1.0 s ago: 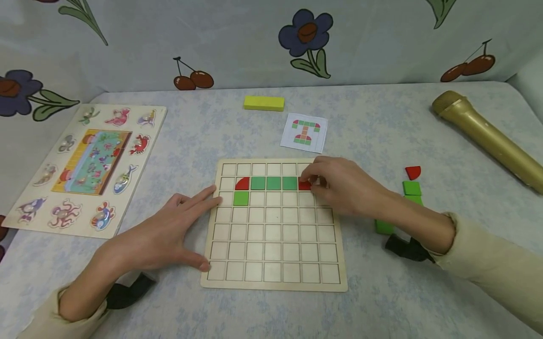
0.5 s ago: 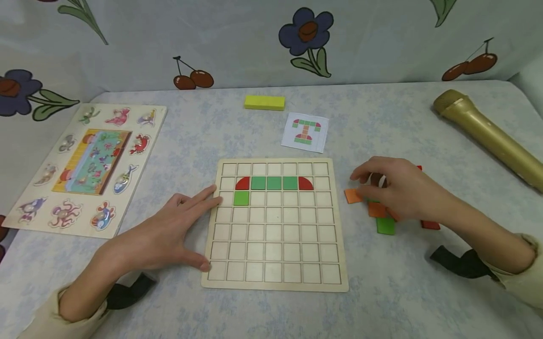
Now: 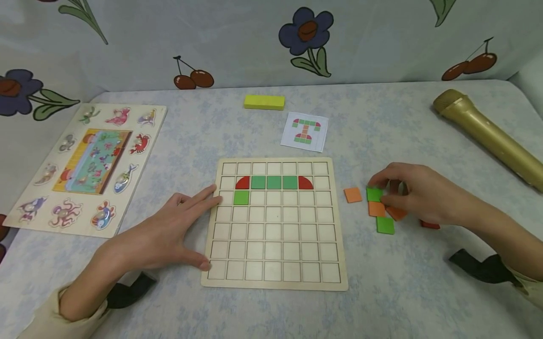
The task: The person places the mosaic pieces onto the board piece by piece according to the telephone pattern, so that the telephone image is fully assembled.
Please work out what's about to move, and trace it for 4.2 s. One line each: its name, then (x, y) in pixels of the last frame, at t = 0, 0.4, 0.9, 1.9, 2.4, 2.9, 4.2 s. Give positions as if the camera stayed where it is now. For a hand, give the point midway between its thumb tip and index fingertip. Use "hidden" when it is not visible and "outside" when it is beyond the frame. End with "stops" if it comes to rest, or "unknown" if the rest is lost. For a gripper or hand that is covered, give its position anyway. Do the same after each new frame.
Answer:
green square tile: (374, 194) (374, 194) (373, 193) (354, 195) (310, 198) stops
right hand: (381, 196) (379, 194) (381, 192) (358, 197) (313, 198) (309, 197) (331, 199)

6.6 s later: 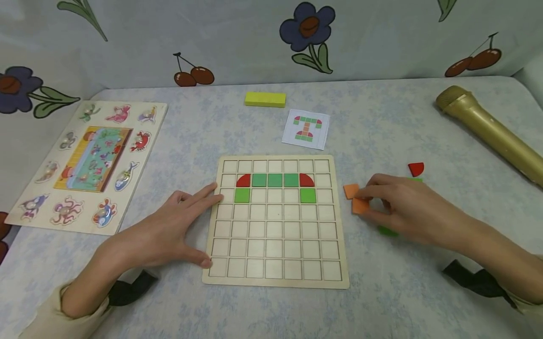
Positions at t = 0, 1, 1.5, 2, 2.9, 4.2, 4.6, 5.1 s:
orange square tile: (361, 206) (275, 195) stops
orange square tile: (351, 191) (351, 191) (351, 191) (351, 191) hidden (350, 195) (320, 201) (276, 211)
right hand: (361, 210) (278, 197) (279, 200) (280, 200) (315, 193) (358, 202) (326, 207) (287, 215)

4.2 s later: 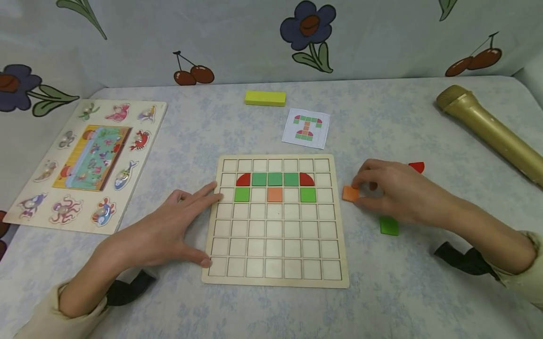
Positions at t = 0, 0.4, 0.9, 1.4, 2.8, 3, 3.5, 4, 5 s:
orange square tile: (350, 194) (320, 200) (276, 210) stops
right hand: (358, 201) (327, 206) (287, 214) (284, 215) (310, 219) (311, 219) (308, 221) (369, 209) (407, 216)

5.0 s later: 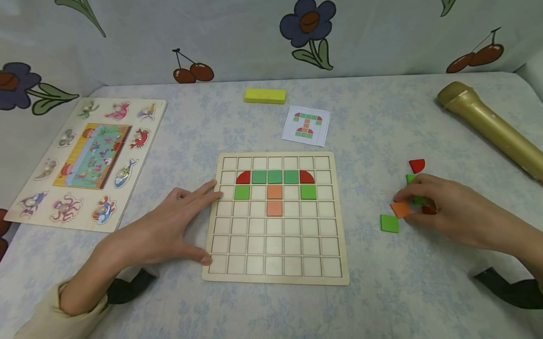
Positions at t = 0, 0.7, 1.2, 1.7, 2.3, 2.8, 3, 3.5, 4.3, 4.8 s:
orange square tile: (401, 209) (399, 205) (367, 200) (299, 217) (274, 224) stops
right hand: (407, 214) (403, 211) (368, 207) (300, 219) (277, 225) (277, 229) (279, 228) (280, 228) (381, 169) (416, 168)

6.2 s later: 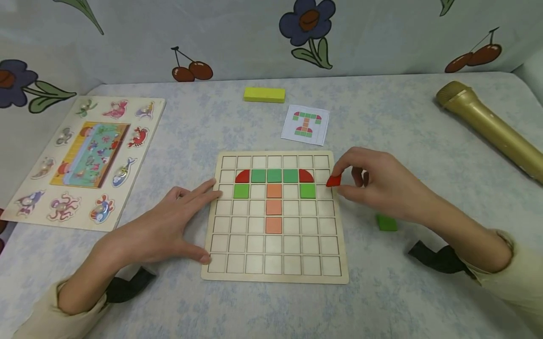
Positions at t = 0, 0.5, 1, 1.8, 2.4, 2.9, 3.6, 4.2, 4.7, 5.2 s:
red quarter-circle tile: (334, 181) (276, 209) (256, 223) stops
right hand: (341, 186) (279, 216) (258, 224) (261, 226) (259, 229) (261, 228) (353, 212) (438, 213) (433, 221) (431, 227)

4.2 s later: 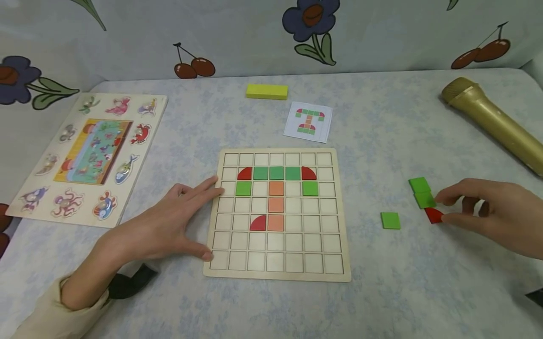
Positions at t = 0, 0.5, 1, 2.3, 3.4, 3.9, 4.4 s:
red quarter-circle tile: (434, 216) (434, 218) (433, 221) (410, 219) (305, 224) (292, 222) (293, 224)
right hand: (442, 211) (437, 220) (435, 226) (412, 225) (307, 231) (296, 227) (297, 227)

